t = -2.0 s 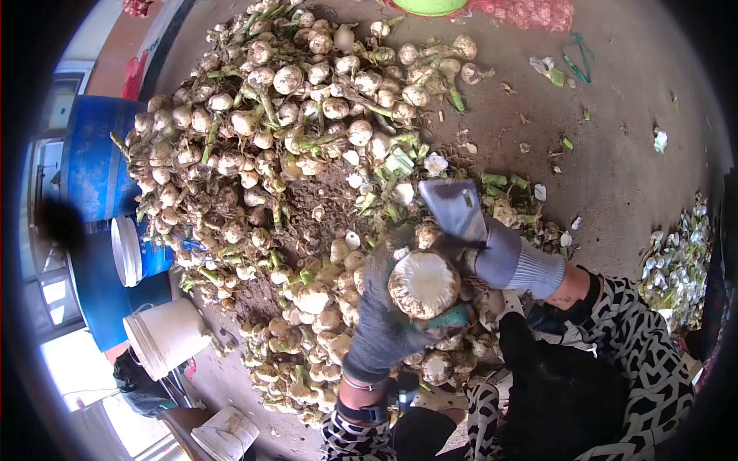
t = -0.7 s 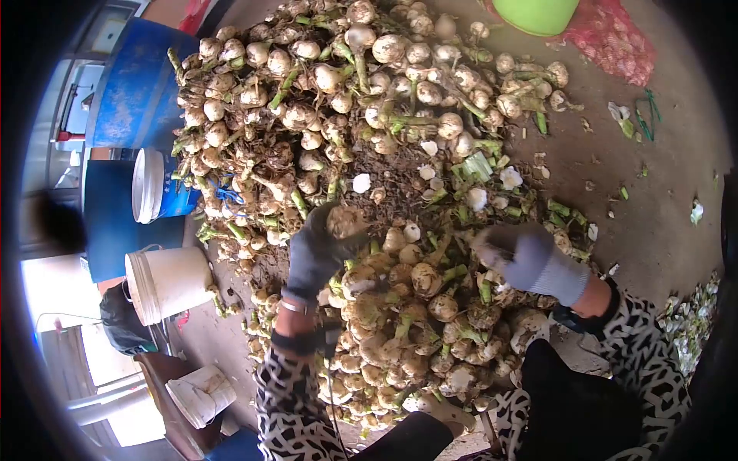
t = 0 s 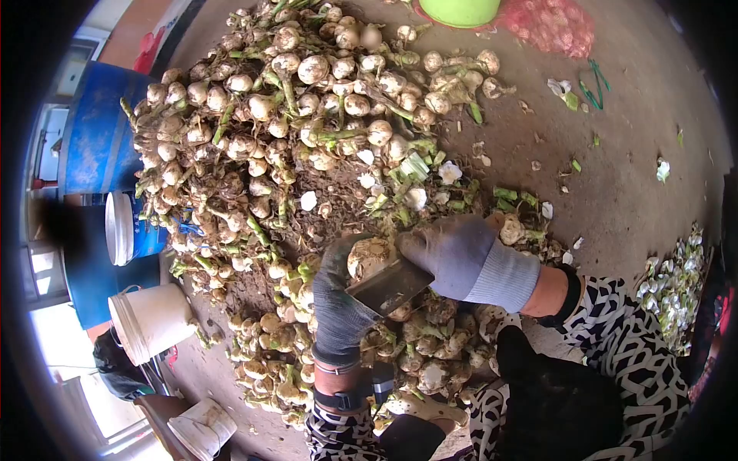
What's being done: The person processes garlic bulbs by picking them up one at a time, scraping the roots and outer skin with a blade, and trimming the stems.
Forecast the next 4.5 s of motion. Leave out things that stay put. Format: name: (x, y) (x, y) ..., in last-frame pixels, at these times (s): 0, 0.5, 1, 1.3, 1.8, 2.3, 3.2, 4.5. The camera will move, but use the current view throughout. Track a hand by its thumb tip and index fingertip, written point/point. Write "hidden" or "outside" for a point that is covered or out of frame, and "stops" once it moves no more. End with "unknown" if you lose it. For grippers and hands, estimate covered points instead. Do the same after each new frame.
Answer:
wide metal blade: (390, 287) (457, 194) (455, 238) (456, 204) (428, 222) (376, 297) (456, 216) (434, 237)
garlic bulb: (371, 260) (425, 287) (407, 309) (352, 305) hidden hidden hidden hidden
garlic bulb: hidden hidden hidden hidden (311, 205) (357, 261) (397, 281) (409, 279)
left hand: (401, 282)/(366, 238) (441, 326)/(405, 246) (435, 341)/(414, 285) (319, 291)/(323, 280) (299, 239)/(298, 218) (394, 304)/(338, 246) (444, 314)/(395, 247) (303, 238)/(309, 220)
right hand: (424, 270)/(411, 244) (450, 239)/(444, 230) (458, 252)/(449, 245) (453, 227)/(451, 224) (415, 231)/(414, 226) (414, 280)/(401, 247) (438, 263)/(431, 250) (434, 256)/(438, 256)

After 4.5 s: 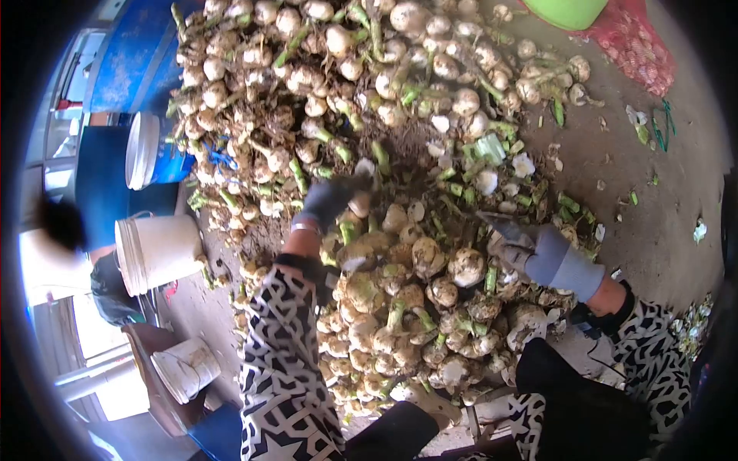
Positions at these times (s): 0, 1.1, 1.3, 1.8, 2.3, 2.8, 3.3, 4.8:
wide metal blade: (507, 229) (488, 194) (480, 211) (527, 381) (581, 335) (614, 298) (493, 126) hidden
garlic bulb: hidden (380, 167) (440, 217) (500, 351) (602, 395) (547, 316) hidden hidden
garlic bulb: (466, 103) (466, 103) (466, 103) (466, 103) (466, 103) (466, 103) (466, 103) (505, 344)
left hand: (349, 194)/(360, 176) (350, 218)/(365, 208) (396, 285)/(413, 263) (534, 392)/(496, 318) (608, 424)/(606, 341) (566, 307)/(548, 278) (371, 318)/(356, 314) (544, 403)/(537, 300)
right hand: (504, 250)/(505, 251) (481, 208)/(477, 200) (482, 219)/(469, 195) (556, 361)/(562, 328) (583, 273)/(583, 252) (595, 311)/(598, 294) (489, 133)/(492, 122) (508, 245)/(507, 230)

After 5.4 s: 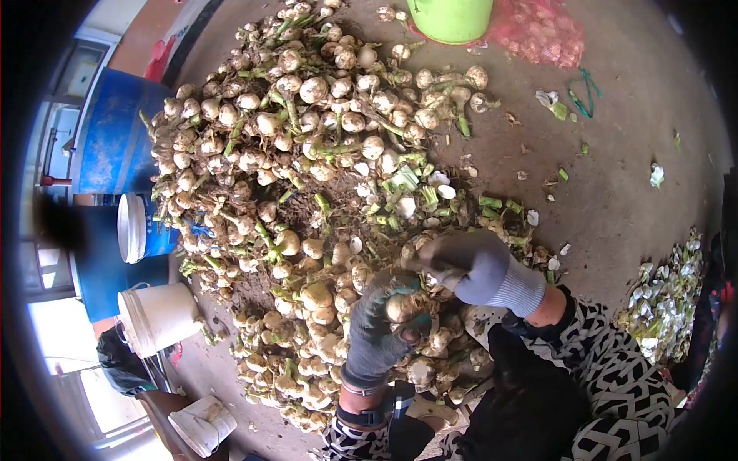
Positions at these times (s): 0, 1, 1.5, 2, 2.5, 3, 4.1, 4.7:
wide metal blade: (429, 266) (429, 197) (440, 221) (418, 284) (430, 282) (456, 249) (419, 221) (416, 286)
garlic bulb: (372, 148) (404, 225) (412, 274) (401, 266) (419, 274) (429, 287) hidden hidden
garlic bulb: hidden (389, 160) (389, 160) (389, 160) (389, 160) (389, 160) (380, 233) (391, 263)
left hand: (426, 325)/(405, 283) (406, 249)/(381, 207) (427, 281)/(407, 246) (425, 280)/(404, 247) (442, 293)/(414, 263) (456, 306)/(426, 264) (396, 248)/(384, 221) (439, 282)/(385, 238)
right hand: (433, 259)/(423, 247) (420, 237)/(412, 232) (441, 267)/(428, 262) (448, 278)/(437, 255) (444, 270)/(435, 248) (448, 276)/(439, 265) (414, 250)/(404, 242) (445, 259)/(435, 243)

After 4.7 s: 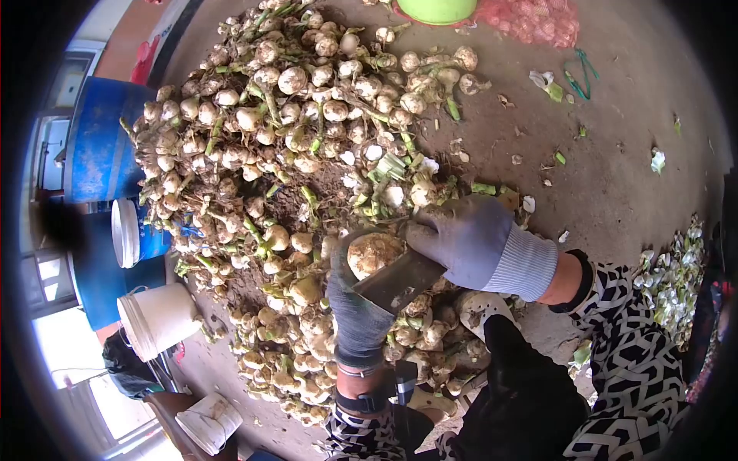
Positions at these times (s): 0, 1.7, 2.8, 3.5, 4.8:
wide metal blade: (399, 281) (387, 186) (452, 225) (467, 203) (441, 212)
garlic bulb: hidden hidden (421, 207) (454, 293) hidden
left hand: (423, 278)/(365, 231) (393, 227)/(389, 207) (444, 230)/(417, 191) (471, 327)/(443, 250) (401, 223)/(394, 216)
right hand: (430, 251)/(418, 234) (390, 213)/(394, 201) (475, 222)/(468, 206) (466, 232)/(460, 227) (437, 245)/(411, 219)

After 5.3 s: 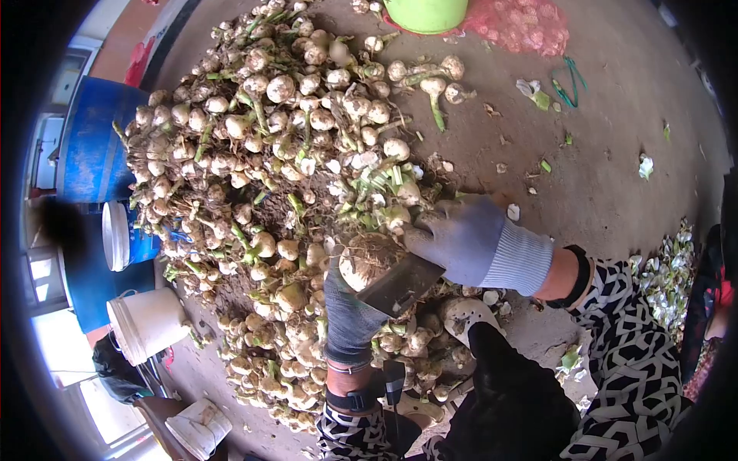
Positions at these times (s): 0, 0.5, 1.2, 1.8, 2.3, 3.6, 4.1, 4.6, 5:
wide metal blade: (400, 284) (388, 289) (443, 257) (374, 149) (408, 147) (394, 121) (378, 164) (351, 240) (389, 228)
garlic bulb: (369, 263) (362, 276) (389, 302) (357, 260) (349, 254) (349, 254) hidden hidden hidden
garlic bulb: hidden hidden hidden hidden hidden hidden (342, 159) (332, 222) (347, 242)
left hand: (405, 288)/(386, 251) (396, 304)/(344, 263) (381, 306)/(386, 276) (349, 241)/(344, 224) (359, 214)/(331, 188) (334, 198)/(332, 183) (330, 171)/(354, 176) (352, 244)/(327, 204) (369, 253)/(351, 228)
right hand: (427, 251)/(416, 236) (397, 267)/(386, 242) (433, 273)/(421, 260) (392, 163)/(400, 157) (399, 173)/(416, 179) (401, 141)/(415, 133) (349, 172)/(346, 162) (378, 227)/(360, 207) (402, 218)/(390, 199)

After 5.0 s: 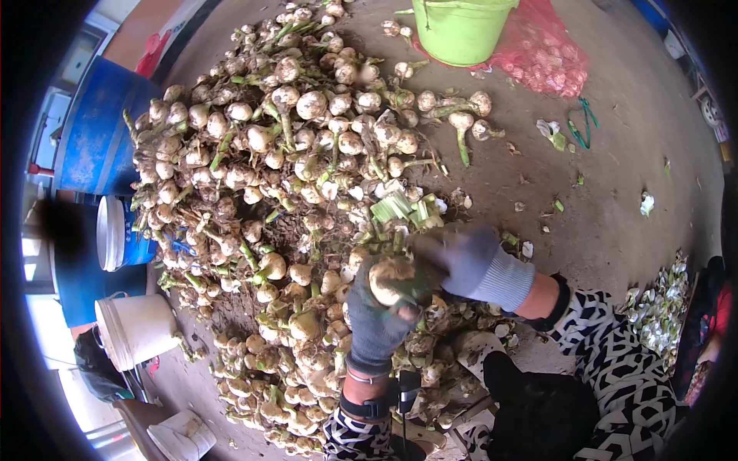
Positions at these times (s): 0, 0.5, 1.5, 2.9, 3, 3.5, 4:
wide metal blade: (424, 265) (444, 250) (429, 226) (398, 307) (401, 313) (421, 295) (446, 270)
garlic bulb: hidden hidden hidden (375, 288) (376, 289) (413, 323) (406, 305)
left hand: (422, 294)/(392, 264) (411, 293)/(396, 264) (338, 218)/(328, 195) (410, 318)/(376, 274) (410, 312)/(366, 268) (431, 342)/(407, 295) (429, 330)/(392, 275)
right hand: (438, 255)/(428, 236) (431, 280)/(420, 262) (436, 256)/(437, 245) (432, 304)/(417, 279) (434, 305)/(421, 281) (439, 278)/(438, 261) (438, 287)/(427, 274)

